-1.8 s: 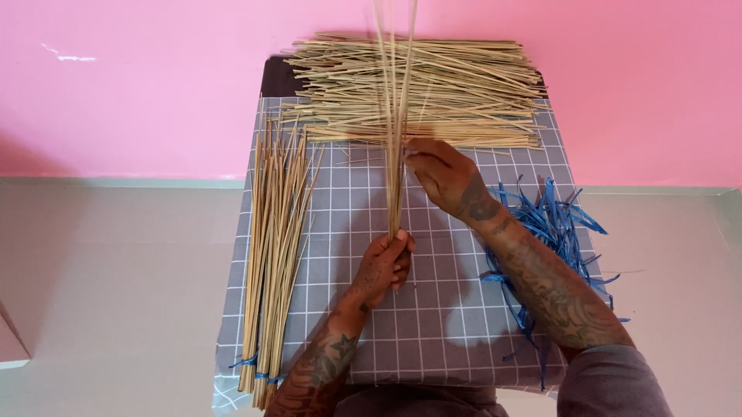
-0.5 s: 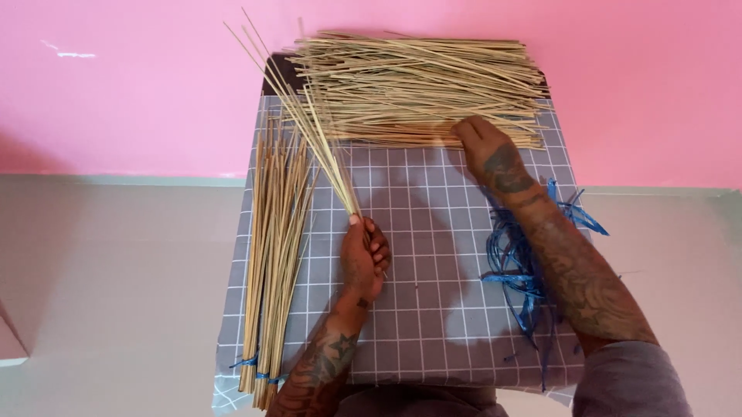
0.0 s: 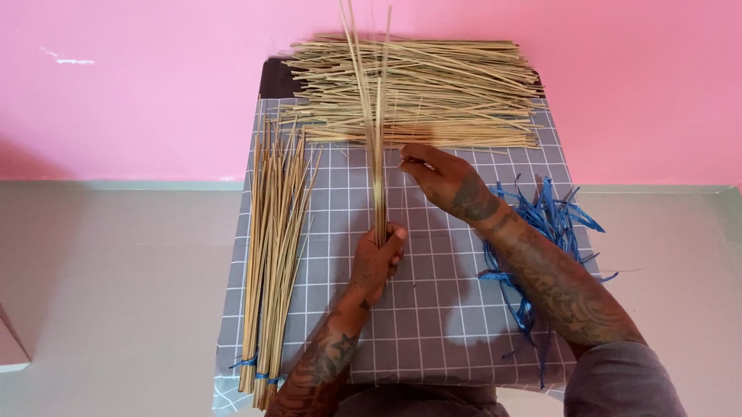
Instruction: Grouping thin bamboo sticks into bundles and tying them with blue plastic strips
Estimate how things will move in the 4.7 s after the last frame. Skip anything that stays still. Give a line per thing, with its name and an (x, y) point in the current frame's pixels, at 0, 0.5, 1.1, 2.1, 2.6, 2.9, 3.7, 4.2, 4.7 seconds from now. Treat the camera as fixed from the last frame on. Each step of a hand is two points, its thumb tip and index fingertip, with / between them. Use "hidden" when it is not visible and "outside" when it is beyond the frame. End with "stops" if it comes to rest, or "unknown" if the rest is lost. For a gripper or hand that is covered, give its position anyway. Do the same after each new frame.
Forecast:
bundle of thin bamboo sticks: (376, 151) (378, 150) (345, 149) (364, 150) (350, 150) (348, 152) (338, 154) (383, 153) (379, 155)
left hand: (403, 229)/(402, 236) (394, 224)/(399, 243) (375, 215)/(390, 225) (400, 225)/(400, 231) (384, 221)/(392, 221) (384, 227)/(390, 223) (375, 220)/(388, 223) (402, 227)/(406, 239) (395, 227)/(410, 236)
right hand: (408, 166)/(403, 161) (415, 152)/(411, 141) (447, 152)/(451, 147) (403, 184)/(399, 169) (414, 169)/(407, 159) (441, 152)/(437, 149) (450, 126)/(444, 117) (413, 158)/(410, 151) (426, 151)/(425, 145)

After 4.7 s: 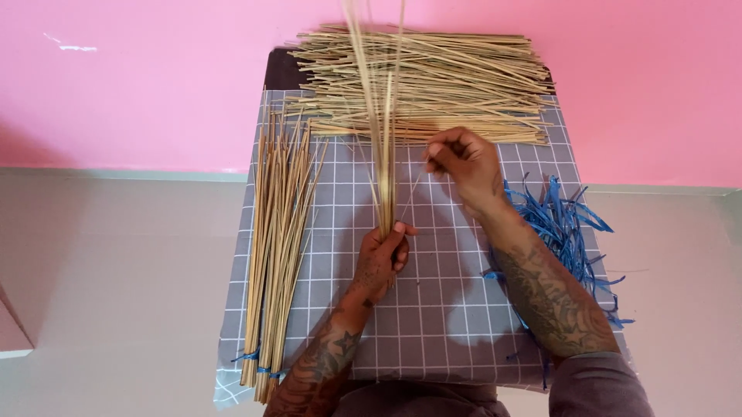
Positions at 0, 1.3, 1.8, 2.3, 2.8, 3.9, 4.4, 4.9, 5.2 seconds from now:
bundle of thin bamboo sticks: (384, 151) (353, 151) (364, 152) (362, 152) (382, 152) (349, 149) (351, 149) (367, 152) (372, 151)
thin bamboo stick: hidden hidden hidden hidden hidden hidden (439, 99) (397, 149) (391, 148)
left hand: (399, 223)/(414, 233) (386, 219)/(400, 228) (390, 217)/(399, 228) (391, 219)/(400, 227) (386, 216)/(403, 233) (376, 216)/(393, 217) (379, 217)/(392, 217) (386, 218)/(402, 220) (389, 218)/(404, 217)
right hand: (432, 146)/(432, 141) (479, 137)/(482, 126) (405, 191)/(403, 191) (525, 123)/(532, 132) (403, 222)/(401, 220) (444, 139)/(447, 136) (442, 141)/(438, 133) (399, 191)/(396, 190) (397, 191)/(393, 189)

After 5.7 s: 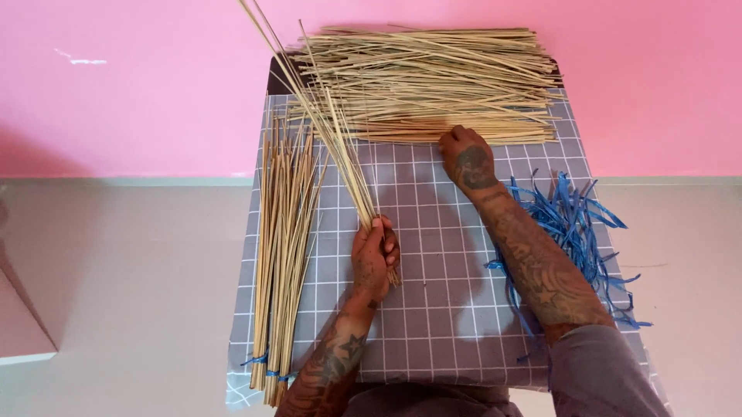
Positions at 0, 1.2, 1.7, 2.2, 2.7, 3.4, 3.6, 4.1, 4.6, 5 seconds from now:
bundle of thin bamboo sticks: (341, 151) (328, 149) (368, 127) (407, 132) (351, 122) (326, 128) (335, 128) (354, 127) (348, 128) (343, 129)
left hand: (374, 220)/(387, 225) (367, 210)/(381, 221) (388, 186)/(400, 194) (432, 207)/(430, 213) (382, 183)/(399, 197) (364, 177)/(379, 185) (372, 180)/(388, 188) (383, 181)/(391, 197) (383, 182)/(396, 180) (383, 183)/(391, 179)
right hand: (445, 151)/(446, 146) (442, 143)/(449, 132) (473, 107)/(471, 93) (475, 108)/(477, 88) (608, 74)/(610, 79) (398, 198)/(402, 201) (454, 149)/(456, 147) (466, 146)/(469, 144) (468, 146)/(471, 136) (481, 109)/(482, 106)

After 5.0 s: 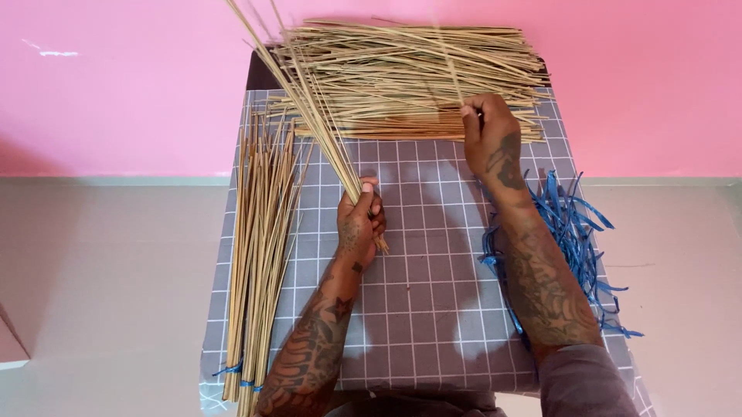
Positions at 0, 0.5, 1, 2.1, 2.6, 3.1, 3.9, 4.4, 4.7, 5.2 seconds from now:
bundle of thin bamboo sticks: (322, 130) (370, 134) (368, 135) (377, 136) (379, 134) (402, 129) (333, 133) (342, 135) (331, 135) (323, 135)
thin bamboo stick: (456, 81) (422, 114) (417, 140) (410, 144) (396, 142) hidden hidden hidden hidden hidden
left hand: (365, 185)/(373, 181) (414, 204)/(411, 198) (406, 202)/(406, 201) (389, 191)/(400, 218) (395, 192)/(403, 205) (399, 214)/(393, 240) (379, 187)/(380, 199) (382, 193)/(384, 192) (378, 190)/(380, 190) (375, 189)/(376, 189)
right hand: (464, 109)/(464, 107) (417, 137)/(418, 138) (419, 130)/(417, 130) (404, 145)/(424, 89) (392, 132)/(424, 93) (360, 196)/(382, 231) (444, 139)/(446, 135) (451, 140)/(458, 133) (459, 136)/(464, 129) (494, 105)/(490, 103)

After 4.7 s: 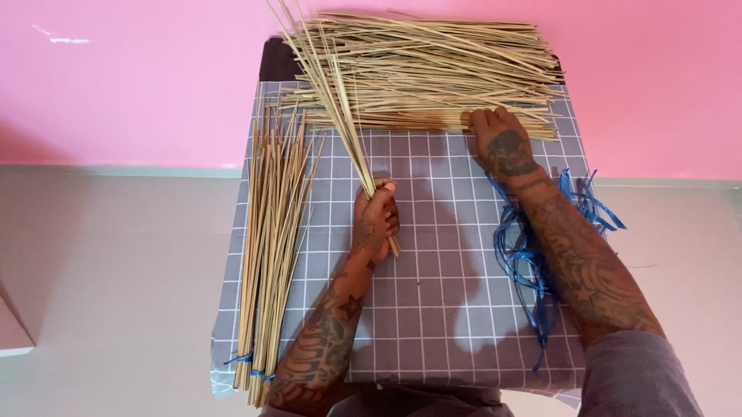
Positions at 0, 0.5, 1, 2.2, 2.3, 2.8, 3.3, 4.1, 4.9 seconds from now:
bundle of thin bamboo sticks: (345, 127) (337, 128) (357, 128) (357, 127) (362, 128) (359, 135) (337, 134) (324, 133) (374, 129)
flat bamboo stick: hidden (500, 98) (446, 104) (421, 125) (404, 127) (391, 142) (362, 131) (345, 124) (391, 117)
thin bamboo stick: hidden hidden hidden hidden hidden hidden hidden (489, 95) (429, 92)
left hand: (391, 184)/(392, 184) (387, 183)/(388, 183) (415, 191)/(411, 186) (389, 174)/(398, 183) (397, 177)/(403, 188) (393, 175)/(389, 173) (378, 176)/(389, 171) (373, 175)/(385, 183) (423, 194)/(417, 193)
right hand: (470, 132)/(476, 126) (508, 102)/(504, 100) (444, 141)/(446, 142) (417, 163)/(418, 159) (408, 165)/(407, 164) (417, 162)/(413, 152) (459, 135)/(463, 129) (511, 94)/(503, 87) (418, 153)/(423, 146)

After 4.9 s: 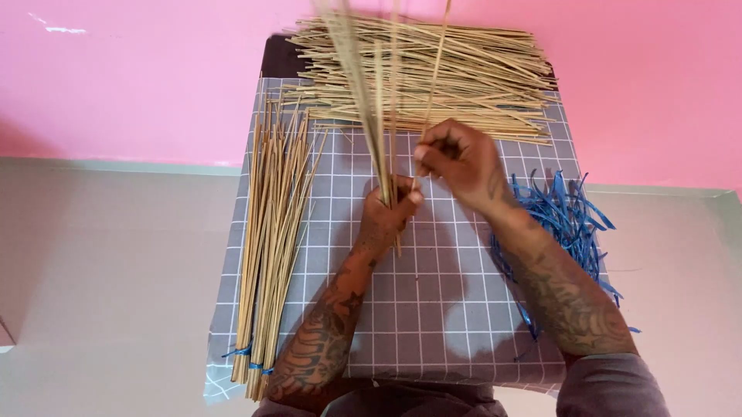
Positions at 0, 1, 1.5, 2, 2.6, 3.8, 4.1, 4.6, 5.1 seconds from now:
bundle of thin bamboo sticks: (376, 127) (445, 120) (457, 124) (449, 126) (452, 125) (255, 324) (263, 353) (291, 389) (303, 393)
left hand: (423, 192)/(416, 191) (424, 234)/(429, 243) (436, 221)/(438, 227) (432, 236)/(428, 239) (435, 228)/(424, 234) (395, 273)/(421, 263) outside/(433, 416) (401, 313)/(387, 287) (409, 311)/(409, 293)
right hand: (419, 151)/(424, 144) (395, 174)/(408, 208) (400, 176)/(415, 210) (389, 191)/(402, 205) (400, 191)/(414, 216) (408, 269)/(420, 268) (395, 281)/(413, 287) (401, 296)/(404, 291) (488, 239)/(438, 204)

